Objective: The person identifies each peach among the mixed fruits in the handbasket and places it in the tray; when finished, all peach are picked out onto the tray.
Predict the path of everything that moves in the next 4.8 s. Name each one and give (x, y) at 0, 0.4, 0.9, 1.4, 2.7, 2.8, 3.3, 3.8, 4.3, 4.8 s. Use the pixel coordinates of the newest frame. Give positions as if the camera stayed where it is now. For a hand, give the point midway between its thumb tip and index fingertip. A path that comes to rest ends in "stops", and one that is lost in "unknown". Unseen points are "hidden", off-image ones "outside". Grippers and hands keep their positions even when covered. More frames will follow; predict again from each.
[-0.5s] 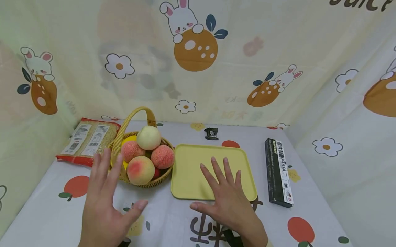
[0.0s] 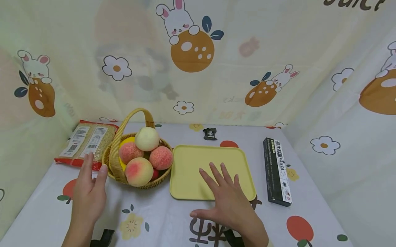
left hand: (108, 157) (116, 161) stops
right hand: (202, 187) (203, 189) (203, 186) (194, 172) (163, 171) (160, 172) (146, 172) (141, 173) stops

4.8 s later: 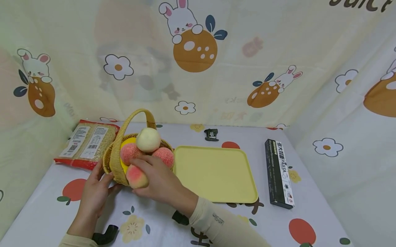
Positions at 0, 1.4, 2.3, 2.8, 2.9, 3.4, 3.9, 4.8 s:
yellow peach with red blush: (139, 175) (191, 178) (189, 157) stops
right hand: (140, 174) (192, 175) (191, 154) (190, 151) (190, 151) (190, 151) (193, 151) (188, 158)

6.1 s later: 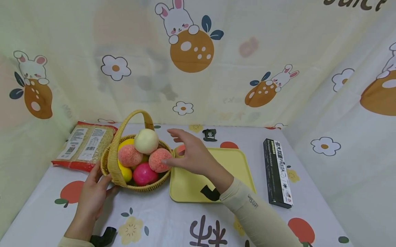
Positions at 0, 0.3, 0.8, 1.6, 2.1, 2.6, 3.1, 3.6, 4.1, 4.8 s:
pale cream peach: (146, 141) (146, 141) (146, 141) (146, 141) (148, 139) (164, 137) (179, 146) (198, 150) (211, 154) (216, 159)
right hand: (173, 145) (166, 143) (156, 140) (152, 138) (154, 136) (171, 136) (186, 145) (204, 147) (216, 151) (221, 155)

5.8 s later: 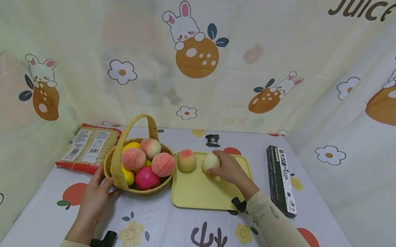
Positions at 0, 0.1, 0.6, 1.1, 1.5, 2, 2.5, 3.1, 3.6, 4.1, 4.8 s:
right hand: (216, 159) (216, 160) (215, 160) (216, 160) (224, 161) (223, 162) (200, 161) (178, 164) (169, 161) (165, 161) (165, 162)

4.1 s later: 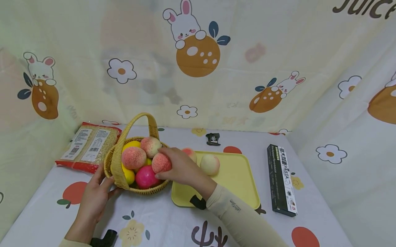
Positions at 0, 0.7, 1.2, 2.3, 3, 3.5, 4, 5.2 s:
pink speckled peach: (163, 164) (163, 164) (165, 168) (189, 182) (222, 177) (241, 166) (236, 163) (229, 162)
right hand: (165, 161) (165, 161) (168, 164) (190, 178) (223, 173) (241, 161) (238, 158) (233, 158)

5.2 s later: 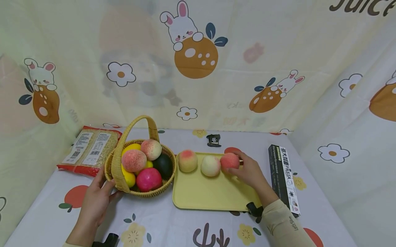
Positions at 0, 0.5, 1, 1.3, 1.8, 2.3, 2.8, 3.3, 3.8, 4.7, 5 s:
right hand: (234, 159) (236, 159) (241, 159) (240, 160) (227, 161) (204, 158) (179, 157) (157, 155) (144, 156) (133, 159) (134, 159)

